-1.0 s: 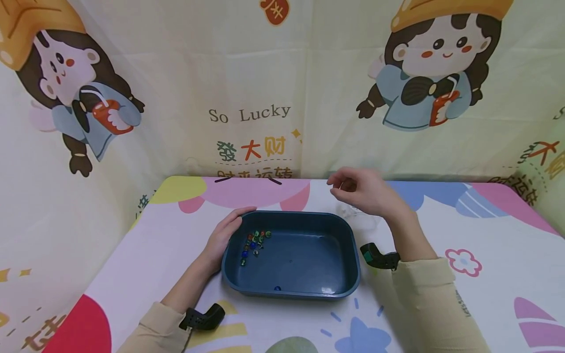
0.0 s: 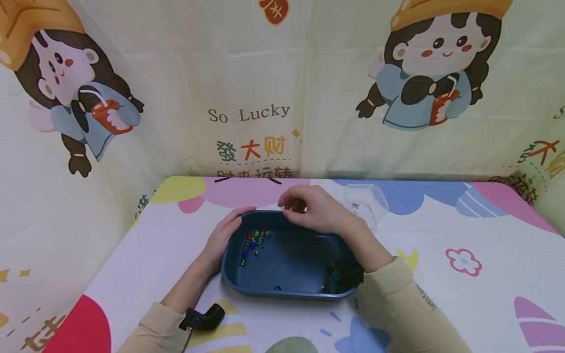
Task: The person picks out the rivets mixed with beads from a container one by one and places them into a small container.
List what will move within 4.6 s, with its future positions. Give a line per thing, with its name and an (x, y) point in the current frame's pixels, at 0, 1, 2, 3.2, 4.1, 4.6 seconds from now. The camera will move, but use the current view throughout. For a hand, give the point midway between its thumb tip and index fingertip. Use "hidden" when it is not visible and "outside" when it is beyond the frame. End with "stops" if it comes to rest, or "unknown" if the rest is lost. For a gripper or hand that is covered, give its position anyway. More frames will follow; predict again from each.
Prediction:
small silver rivet: hidden hidden hidden (263, 244) (280, 219) (280, 217)
right hand: (282, 212) (263, 238) (259, 255) (264, 248) (278, 223) (280, 220)

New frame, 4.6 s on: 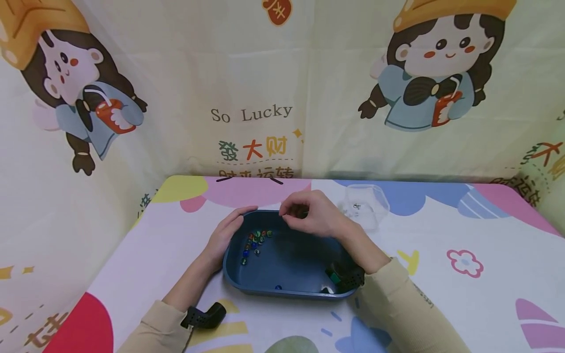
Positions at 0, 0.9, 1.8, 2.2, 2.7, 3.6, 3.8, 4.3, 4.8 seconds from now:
small silver rivet: (282, 217) (300, 200) (339, 186) (352, 187) (357, 191) hidden hidden hidden hidden
right hand: (282, 220) (301, 205) (342, 187) (354, 187) (359, 192) (343, 184) (333, 185) (306, 198) (285, 210)

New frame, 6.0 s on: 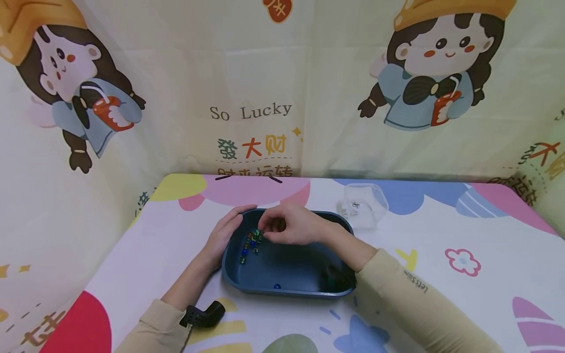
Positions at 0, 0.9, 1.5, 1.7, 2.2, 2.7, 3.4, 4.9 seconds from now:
small silver rivet: hidden hidden hidden hidden (262, 253) (266, 250) (275, 227) (330, 187)
right hand: (262, 236) (256, 260) (257, 259) (259, 260) (266, 263) (266, 256) (276, 230) (331, 189)

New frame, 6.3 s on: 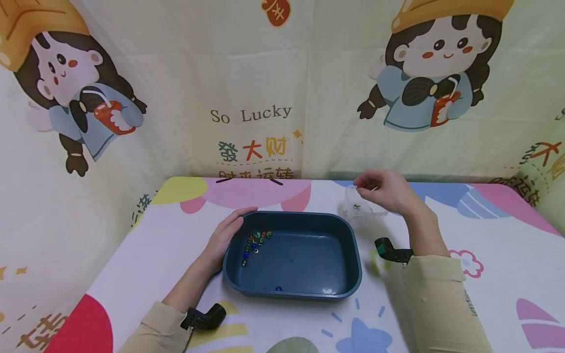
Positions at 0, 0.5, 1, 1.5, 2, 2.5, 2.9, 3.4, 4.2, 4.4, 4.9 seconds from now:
right hand: (359, 189) (349, 187) (324, 192) (297, 204) (283, 212) (272, 220) (263, 232) (257, 245) (254, 255) (256, 257) (261, 261)

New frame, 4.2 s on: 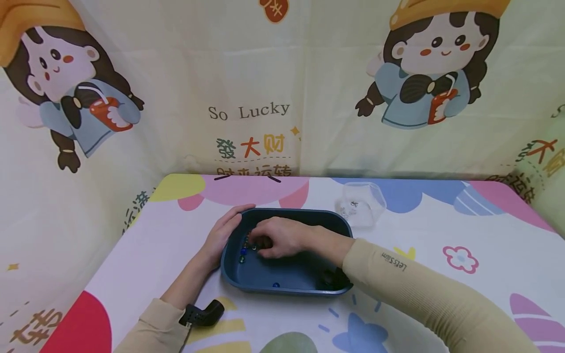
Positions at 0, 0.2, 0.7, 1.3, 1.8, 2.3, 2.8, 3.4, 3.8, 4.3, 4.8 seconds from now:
small silver rivet: hidden hidden hidden (263, 250) (265, 234) (278, 221) (284, 213) (306, 201) (327, 190) (343, 186) (352, 191)
right hand: (252, 252) (254, 254) (259, 258) (263, 255) (267, 236) (279, 224) (283, 216) (308, 203) (328, 192) (345, 187) (354, 191)

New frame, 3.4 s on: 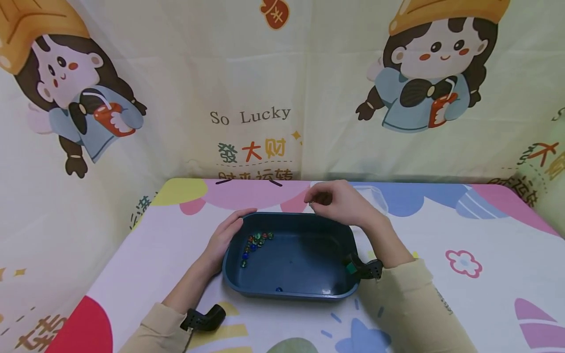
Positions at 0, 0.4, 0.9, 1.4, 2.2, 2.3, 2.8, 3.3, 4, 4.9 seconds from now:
small silver rivet: (307, 204) (328, 193) (344, 190) (353, 194) hidden hidden hidden hidden hidden hidden
right hand: (309, 207) (329, 195) (345, 190) (355, 194) (350, 186) (347, 185) (315, 193) (285, 211) (272, 227) (260, 247)

